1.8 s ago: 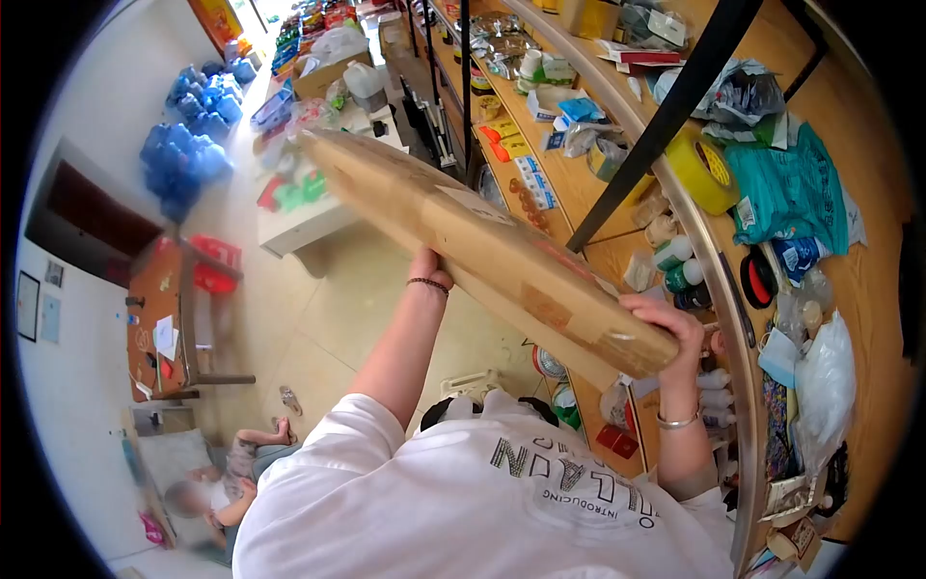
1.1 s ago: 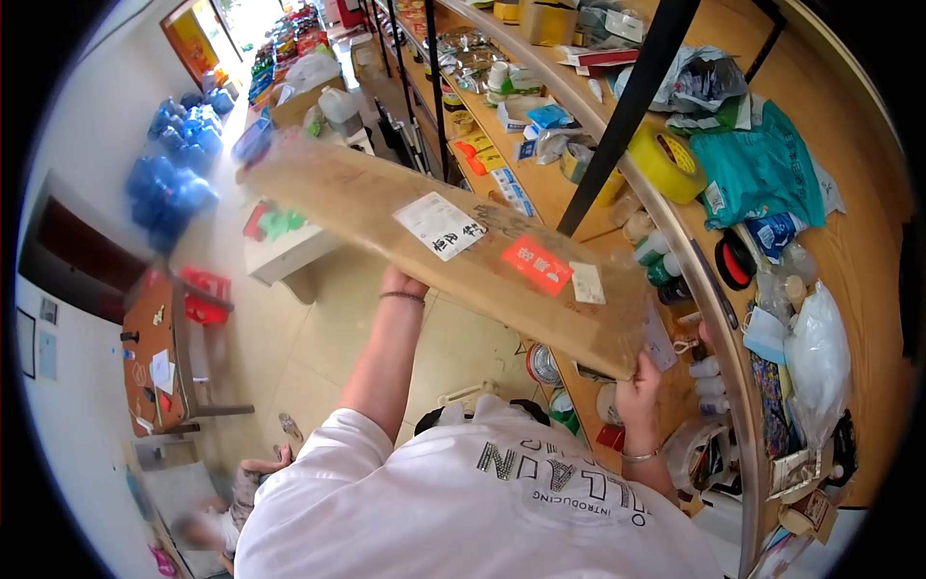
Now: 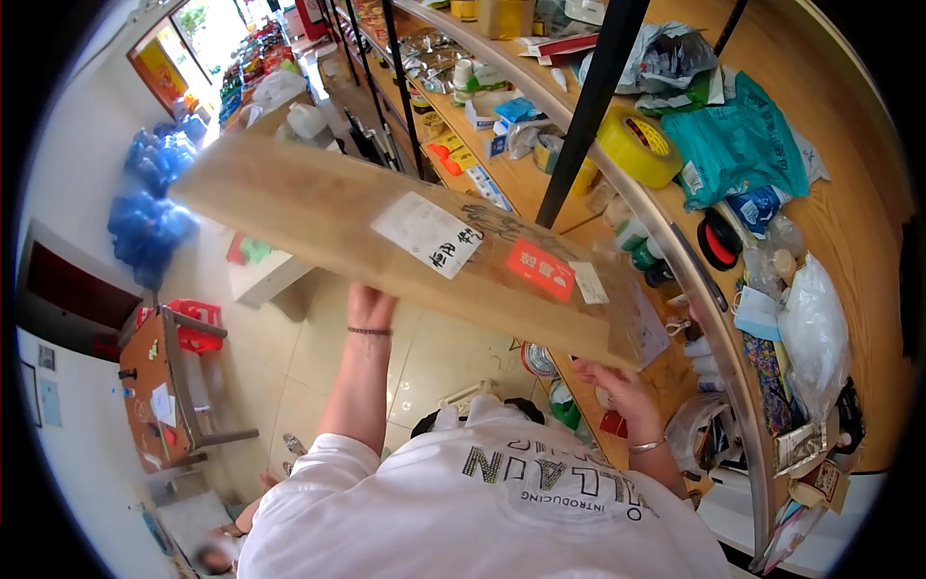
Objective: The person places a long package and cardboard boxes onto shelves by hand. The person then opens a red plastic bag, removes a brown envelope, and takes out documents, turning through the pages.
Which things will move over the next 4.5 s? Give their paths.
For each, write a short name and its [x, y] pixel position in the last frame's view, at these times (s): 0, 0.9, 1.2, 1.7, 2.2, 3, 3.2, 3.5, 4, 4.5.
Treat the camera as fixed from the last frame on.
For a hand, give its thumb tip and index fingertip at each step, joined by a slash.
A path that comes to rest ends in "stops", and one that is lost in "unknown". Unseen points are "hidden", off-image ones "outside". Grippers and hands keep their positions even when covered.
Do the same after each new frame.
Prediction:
long flat cardboard package: [422, 243] [438, 265] [438, 270] [462, 242] [487, 209] [452, 215] [455, 221] [464, 242] [457, 248] [484, 274]
left hand: [360, 258]/[374, 237] [383, 243]/[403, 227] [368, 249]/[383, 236] [356, 212]/[416, 194] [387, 201]/[419, 196] [397, 189]/[425, 164] [402, 206]/[422, 196] [416, 217]/[434, 213] [425, 243]/[438, 236] [389, 248]/[413, 239]
right hand: [592, 368]/[585, 360] [624, 330]/[606, 318] [621, 324]/[605, 310] [632, 323]/[615, 304] [648, 326]/[633, 311] [635, 319]/[613, 303] [629, 321]/[617, 304] [622, 327]/[612, 312] [620, 343]/[613, 325] [649, 360]/[647, 341]

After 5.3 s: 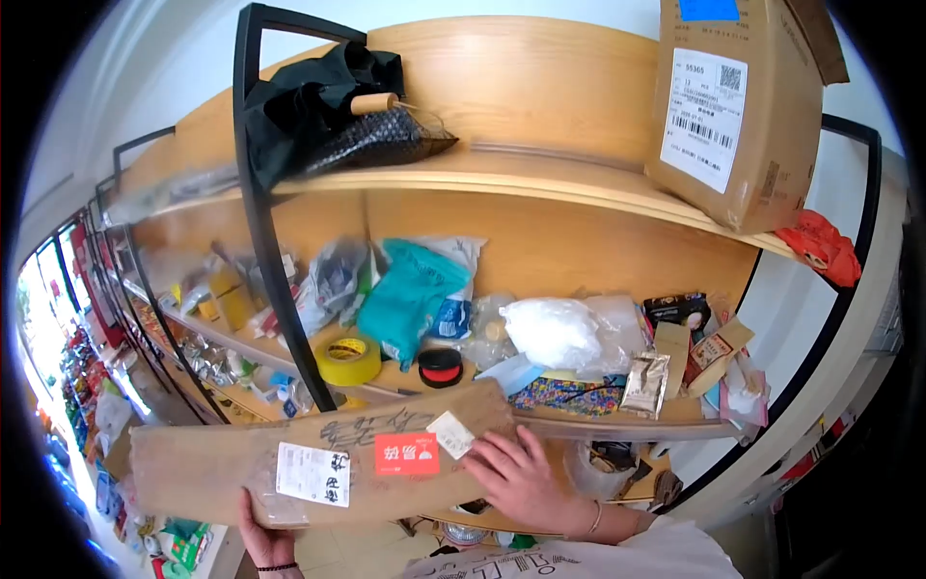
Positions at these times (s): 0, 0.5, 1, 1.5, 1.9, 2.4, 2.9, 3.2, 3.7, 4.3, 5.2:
long flat cardboard package: [318, 463] [324, 452] [311, 448] [359, 413] [424, 400] [414, 389] [394, 383] [386, 403] [371, 402] [375, 401] [379, 387]
UGREEN cardboard box with blue sticker: [741, 104] [741, 104] [741, 104] [741, 104] [741, 104] [741, 104] [782, 101] [779, 96] [759, 99] [751, 93] [761, 85]
left hand: [237, 495]/[254, 479] [261, 487]/[271, 472] [275, 483]/[281, 464] [340, 517]/[322, 512] [288, 460]/[278, 411] [270, 460]/[277, 420] [257, 470]/[251, 428] [262, 487]/[256, 447] [240, 489]/[232, 448] [225, 473]/[225, 432] [221, 468]/[219, 425]
right hand: [485, 489]/[472, 465] [517, 465]/[509, 440] [524, 446]/[507, 410] [563, 395]/[544, 372] [565, 405]/[556, 378] [675, 368]/[708, 317] unknown

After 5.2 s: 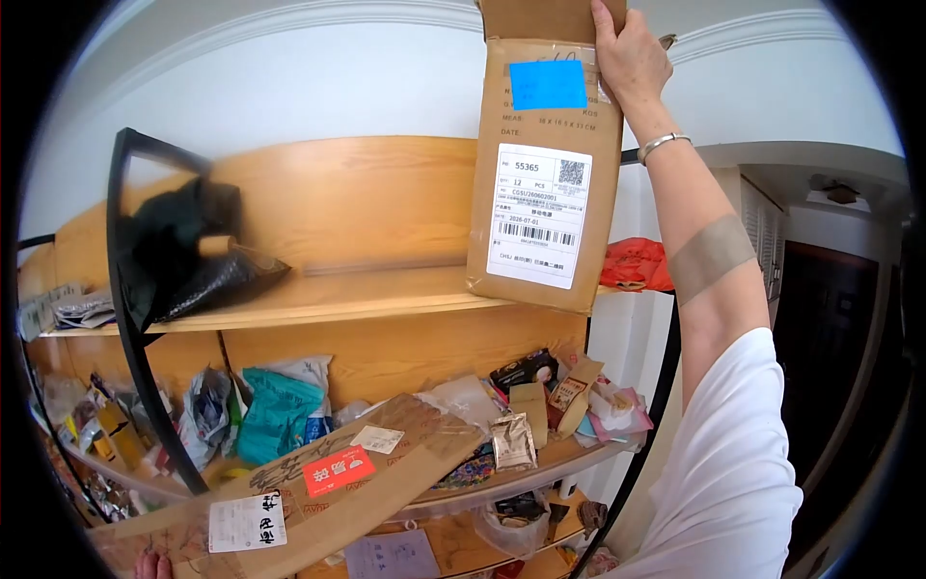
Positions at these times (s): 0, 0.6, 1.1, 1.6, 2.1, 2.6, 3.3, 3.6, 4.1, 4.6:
long flat cardboard package: [278, 504] [287, 499] [287, 496] [285, 493] [275, 495] [300, 479] [358, 465] [388, 458] [396, 463] [441, 427]
UGREEN cardboard box with blue sticker: [547, 171] [546, 169] [546, 167] [547, 171] [569, 168] [646, 185] [792, 270] [815, 316] [756, 488] [690, 528]
left hand: outside/[162, 556] outside/[159, 549] outside/[159, 547] outside/[158, 546] outside/[143, 541] [154, 560]/[141, 516] [191, 512]/[194, 472] [222, 489]/[243, 457] [233, 495]/[249, 461] [225, 503]/[207, 442]
right hand: [595, 8]/[617, 27] [603, 1]/[622, 23] [597, 3]/[625, 22] [600, 3]/[631, 25] [647, 5]/[664, 14] [776, 43]/[770, 50] unknown

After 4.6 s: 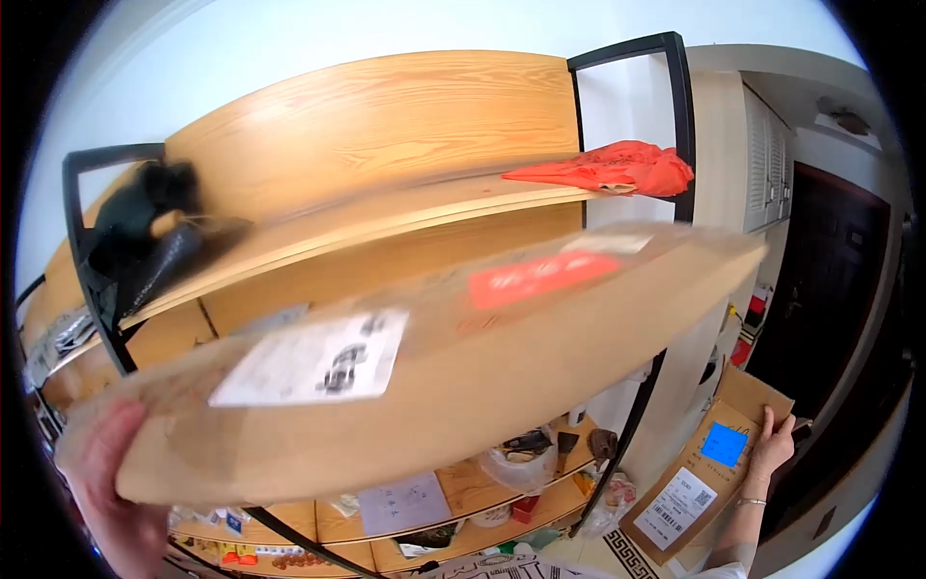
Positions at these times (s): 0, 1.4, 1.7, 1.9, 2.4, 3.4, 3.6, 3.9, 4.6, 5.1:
long flat cardboard package: [376, 373] [397, 179] [408, 185] [404, 186] [395, 186] stops
UGREEN cardboard box with blue sticker: [702, 470] [706, 503] [698, 506] [693, 504] [694, 506] [687, 517] [687, 515] [692, 510] [720, 506] [831, 400]
red plastic bag: [615, 169] [615, 169] [615, 169] [615, 169] [631, 168] [536, 88] [530, 78] [490, 57] [501, 146] [605, 333]
left hand: [159, 477]/[125, 420] [353, 199]/[352, 160] [386, 204]/[383, 170] [383, 201]/[371, 170] [618, 193]/[603, 170] [475, 78]/[457, 83] [458, 67]/[447, 74] [412, 69]/[414, 69] [443, 42]/[451, 47] [525, 196]/[550, 172]
right hand: [772, 410]/[781, 418] [755, 453]/[771, 461] [747, 455]/[762, 462] [743, 456]/[758, 464] [729, 470]/[747, 481] [720, 490]/[740, 497] [719, 484]/[739, 491] [731, 477]/[748, 485] [785, 455]/[796, 460] unknown

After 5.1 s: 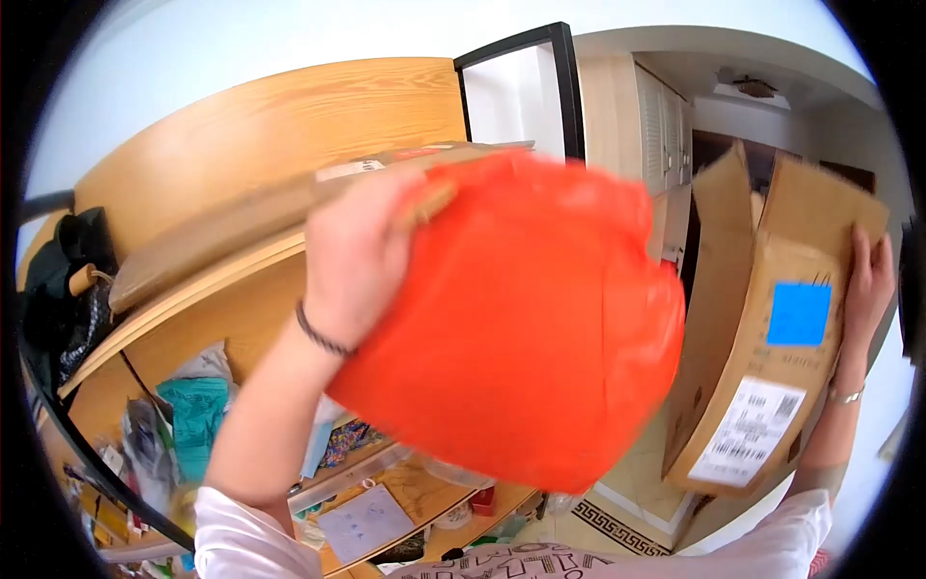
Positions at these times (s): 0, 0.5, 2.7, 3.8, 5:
UGREEN cardboard box with blue sticker: [760, 340] [720, 105] hidden [403, 95] [379, 99]
red plastic bag: [514, 318] [399, 414] hidden [369, 470] [194, 417]
left hand: [400, 202]/[421, 175] [337, 389]/[340, 366] unknown

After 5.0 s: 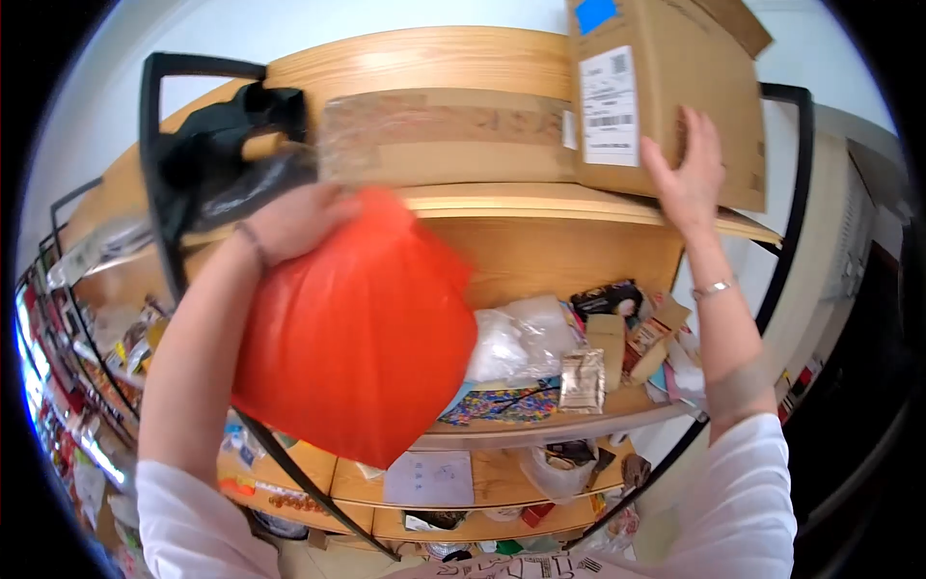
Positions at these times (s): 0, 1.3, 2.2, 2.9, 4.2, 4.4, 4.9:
UGREEN cardboard box with blue sticker: [666, 101] [669, 105] [638, 173] [638, 173] hidden hidden hidden
red plastic bag: [359, 330] [372, 303] [362, 420] [337, 548] [315, 553] [325, 549] [317, 566]
left hand: [357, 208]/[340, 191] [337, 170]/[332, 168] [187, 391]/[210, 381] [274, 529]/[294, 505] [285, 554]/[306, 535] [283, 567]/[308, 549] outside/[281, 569]
right hand: [646, 146]/[688, 111] [671, 190]/[697, 173] [485, 461]/[481, 431] [395, 567]/[386, 564] [319, 534]/[305, 524] [327, 530]/[314, 522] [331, 541]/[317, 537]

